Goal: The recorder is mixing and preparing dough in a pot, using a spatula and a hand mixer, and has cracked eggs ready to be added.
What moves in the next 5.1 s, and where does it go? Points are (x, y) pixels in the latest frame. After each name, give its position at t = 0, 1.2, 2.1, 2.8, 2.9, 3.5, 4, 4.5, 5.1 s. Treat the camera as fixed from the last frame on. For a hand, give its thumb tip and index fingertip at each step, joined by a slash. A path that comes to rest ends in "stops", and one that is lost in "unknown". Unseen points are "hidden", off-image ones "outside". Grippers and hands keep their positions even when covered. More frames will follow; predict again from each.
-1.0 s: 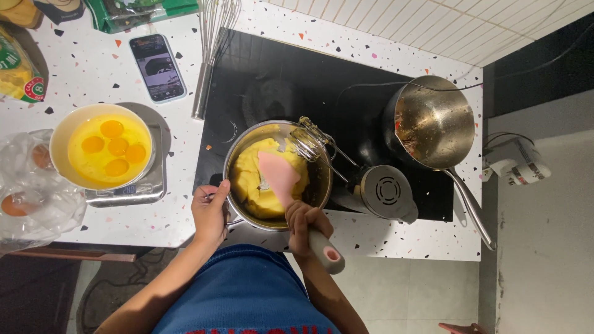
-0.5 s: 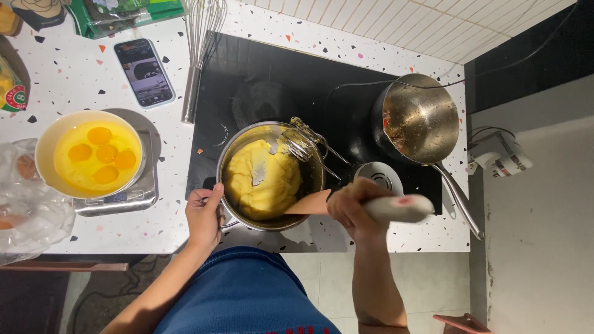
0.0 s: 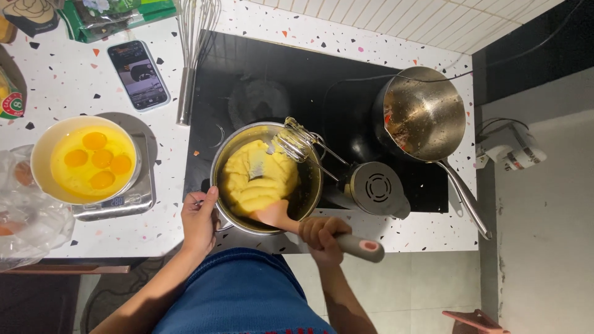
pink spatula with grey handle: (314, 231) (330, 231) (334, 195) (315, 204) (324, 205) (303, 233) (297, 212) (359, 238) (311, 222)
yellow dough: (261, 176) (258, 173) (260, 178) (262, 166) (265, 160) (262, 170) (259, 173) (266, 180) (263, 175)
right hand: (314, 231)/(321, 240) (331, 224)/(337, 238) (325, 199)/(343, 201) (328, 196)/(327, 208) (344, 201)/(339, 211) (301, 235)/(310, 246) (301, 212)/(307, 227) (362, 231)/(374, 246) (323, 219)/(325, 228)

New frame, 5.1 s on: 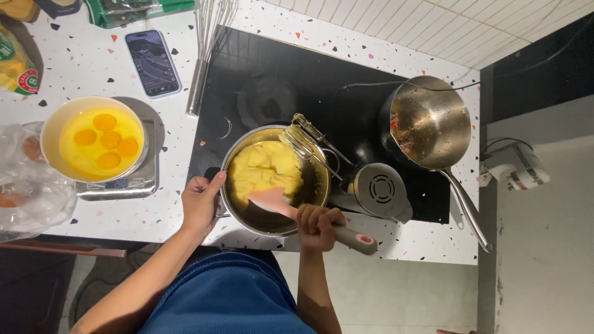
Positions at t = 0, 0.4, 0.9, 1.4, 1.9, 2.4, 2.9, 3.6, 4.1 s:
pink spatula with grey handle: (311, 219) (327, 214) (300, 228) (238, 271) outside outside outside outside outside
grey electric hand mixer: (369, 187) (369, 187) (369, 187) (369, 187) (369, 187) (369, 187) (369, 187) (387, 200) (360, 203)
white bowl of cracked eggs: (94, 139) (94, 139) (94, 139) (94, 139) (94, 139) (94, 139) (94, 139) (90, 145) (106, 153)
yellow dough: (265, 171) (261, 153) (258, 167) (264, 175) stops
left hand: (220, 174)/(206, 189) (215, 174)/(204, 191) (215, 174)/(204, 189) (198, 191)/(190, 194) (19, 223)/(34, 207) outside outside (92, 177)/(95, 176) (108, 187)/(99, 171)
right hand: (323, 217)/(325, 226) (349, 215)/(344, 223) (314, 222)/(319, 237) (293, 295)/(301, 285) (79, 290)/(8, 310) (312, 216)/(317, 203) (401, 243)/(427, 216) (383, 225)/(389, 220) (390, 223)/(400, 194)

